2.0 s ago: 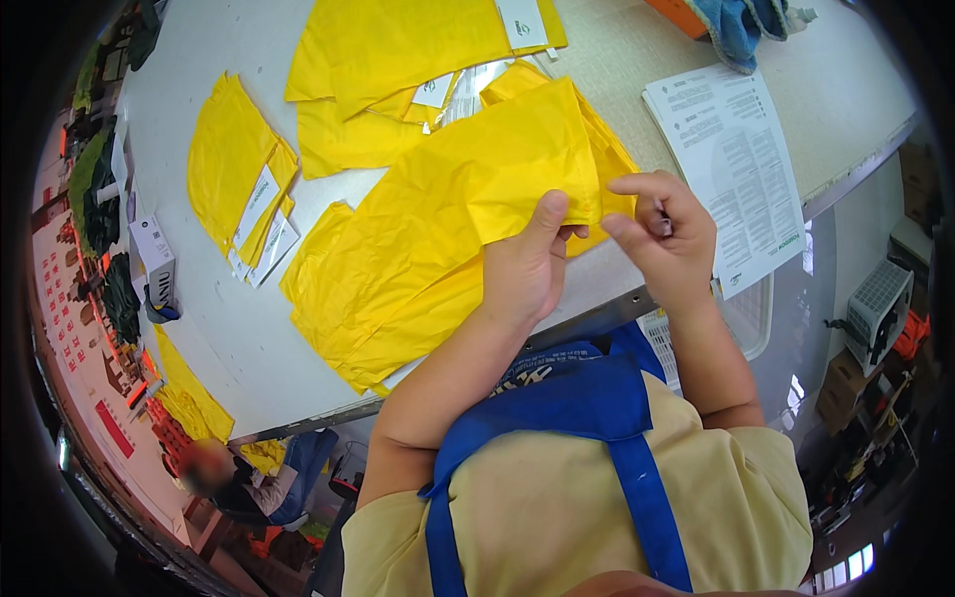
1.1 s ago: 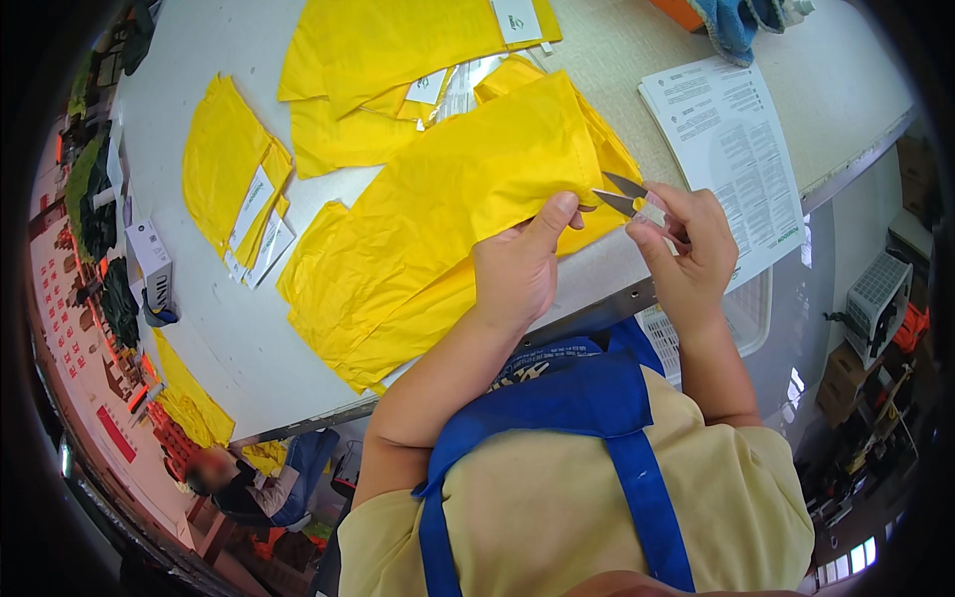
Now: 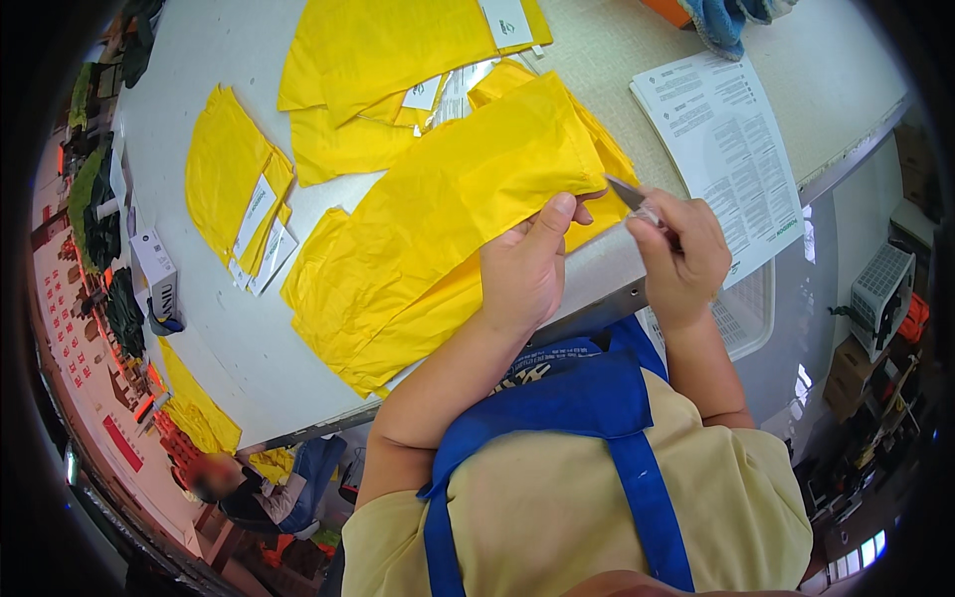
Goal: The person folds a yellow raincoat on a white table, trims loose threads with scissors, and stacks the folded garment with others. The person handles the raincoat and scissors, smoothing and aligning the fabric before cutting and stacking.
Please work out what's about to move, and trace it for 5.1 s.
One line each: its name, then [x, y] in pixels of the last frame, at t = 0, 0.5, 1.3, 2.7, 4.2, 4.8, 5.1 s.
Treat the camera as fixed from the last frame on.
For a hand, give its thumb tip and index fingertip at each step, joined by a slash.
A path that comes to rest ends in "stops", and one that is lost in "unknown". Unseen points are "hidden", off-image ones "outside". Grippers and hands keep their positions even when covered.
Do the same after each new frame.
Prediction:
yellow raincoat garment: [445, 228] [437, 229] [459, 250] [475, 245] [447, 233] [429, 245] [393, 278]
pink-handled thread scissors: [640, 204] [579, 132] [543, 132] [540, 148] [667, 97] [664, 113] [664, 113]
left hand: [558, 199]/[563, 169] [571, 278]/[577, 240] [446, 168]/[466, 141] [468, 169]/[478, 146] [579, 333]/[578, 258] [475, 269]/[451, 226] [459, 300]/[429, 262]
right hand: [625, 219]/[648, 193] [570, 140]/[567, 123] [548, 151]/[545, 109] [533, 172]/[543, 125] [669, 104]/[675, 85] [512, 191]/[507, 115] [544, 80]/[552, 21]

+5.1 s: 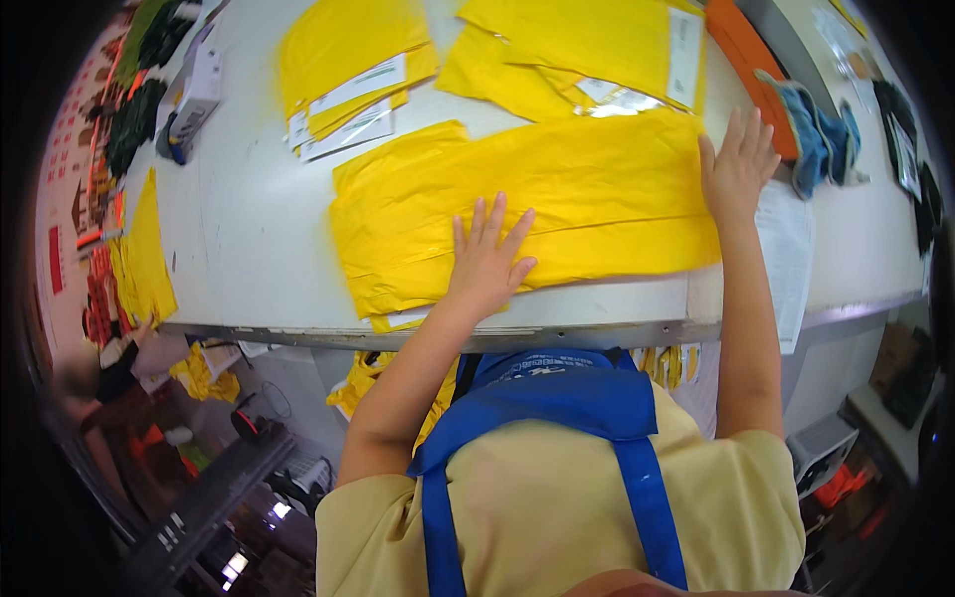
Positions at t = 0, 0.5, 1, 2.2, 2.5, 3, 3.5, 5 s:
yellow raincoat garment: [522, 201] [475, 214] [445, 225] [588, 182] [565, 184] [571, 194] [573, 230] [485, 266]
left hand: [531, 262]/[529, 215] [387, 236]/[365, 209] [338, 262]/[340, 231] [514, 244]/[492, 213] [483, 216]/[508, 206] [524, 225]/[539, 209] [570, 273]/[560, 247] [422, 292]/[400, 268]
right hand: [696, 140]/[726, 109] [608, 176]/[619, 134] [499, 194]/[508, 162] [691, 196]/[712, 172] [643, 258]/[677, 227] [622, 180]/[629, 168] [627, 242]/[625, 194] [537, 296]/[554, 230]

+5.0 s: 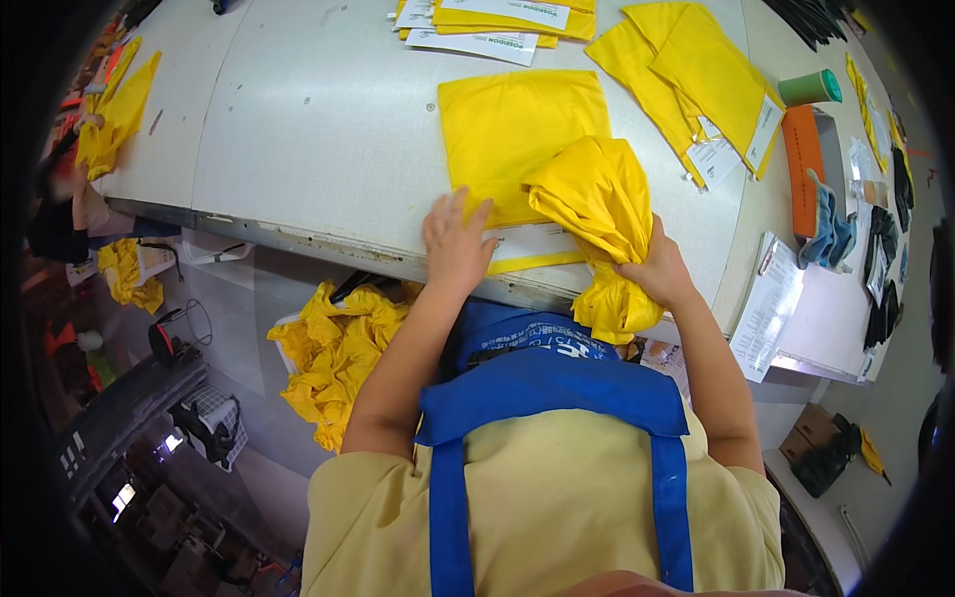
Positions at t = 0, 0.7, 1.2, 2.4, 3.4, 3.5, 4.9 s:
yellow raincoat garment: [604, 224] [564, 273] [606, 265] [586, 238] [625, 254] [628, 253] [618, 227]
yellow pouch with white label: [507, 149] [546, 135] [541, 122] [602, 151] [599, 151] [602, 151] [613, 145]
left hand: [491, 232]/[486, 199] [524, 182]/[543, 159] [585, 260]/[617, 233] [539, 251]/[546, 237] [589, 237]/[557, 188] [590, 238]/[559, 186] [563, 247]/[566, 229]
right hand: [619, 268]/[643, 217] [615, 316]/[601, 253] [601, 232]/[629, 187] [607, 177]/[624, 146] [624, 187]/[632, 148] [626, 186]/[633, 147] [630, 233]/[648, 204]

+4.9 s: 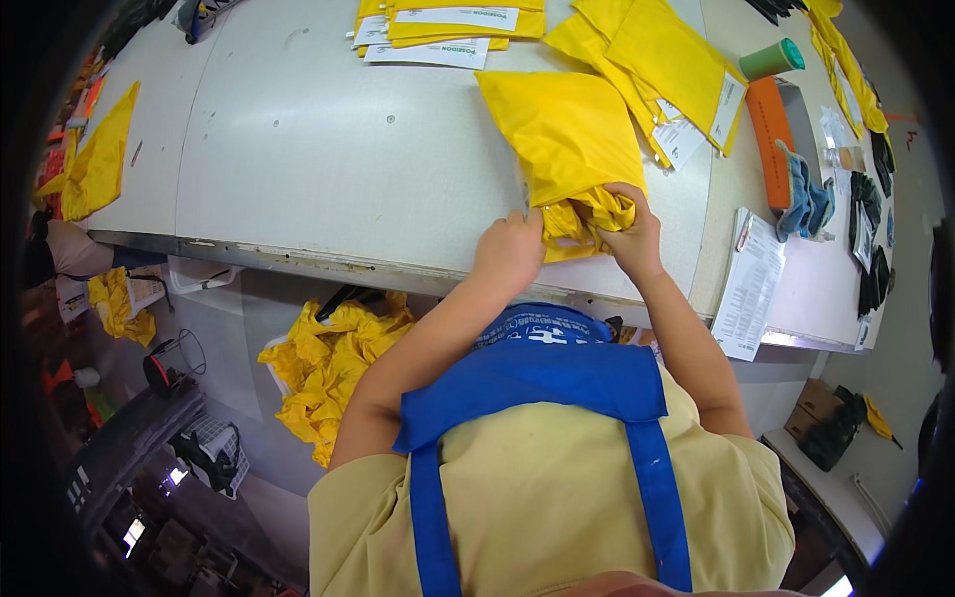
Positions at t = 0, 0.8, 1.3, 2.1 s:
yellow raincoat garment: [582, 216] [573, 222] [554, 227] hidden
yellow pouch with white label: [570, 137] [567, 142] [560, 145] [531, 182]
left hand: [530, 242]/[531, 224] [533, 223]/[529, 211] [553, 241]/[539, 209] [514, 274]/[498, 237]
right hand: [595, 221]/[609, 190] [579, 246]/[602, 202] [563, 209]/[566, 180] unknown

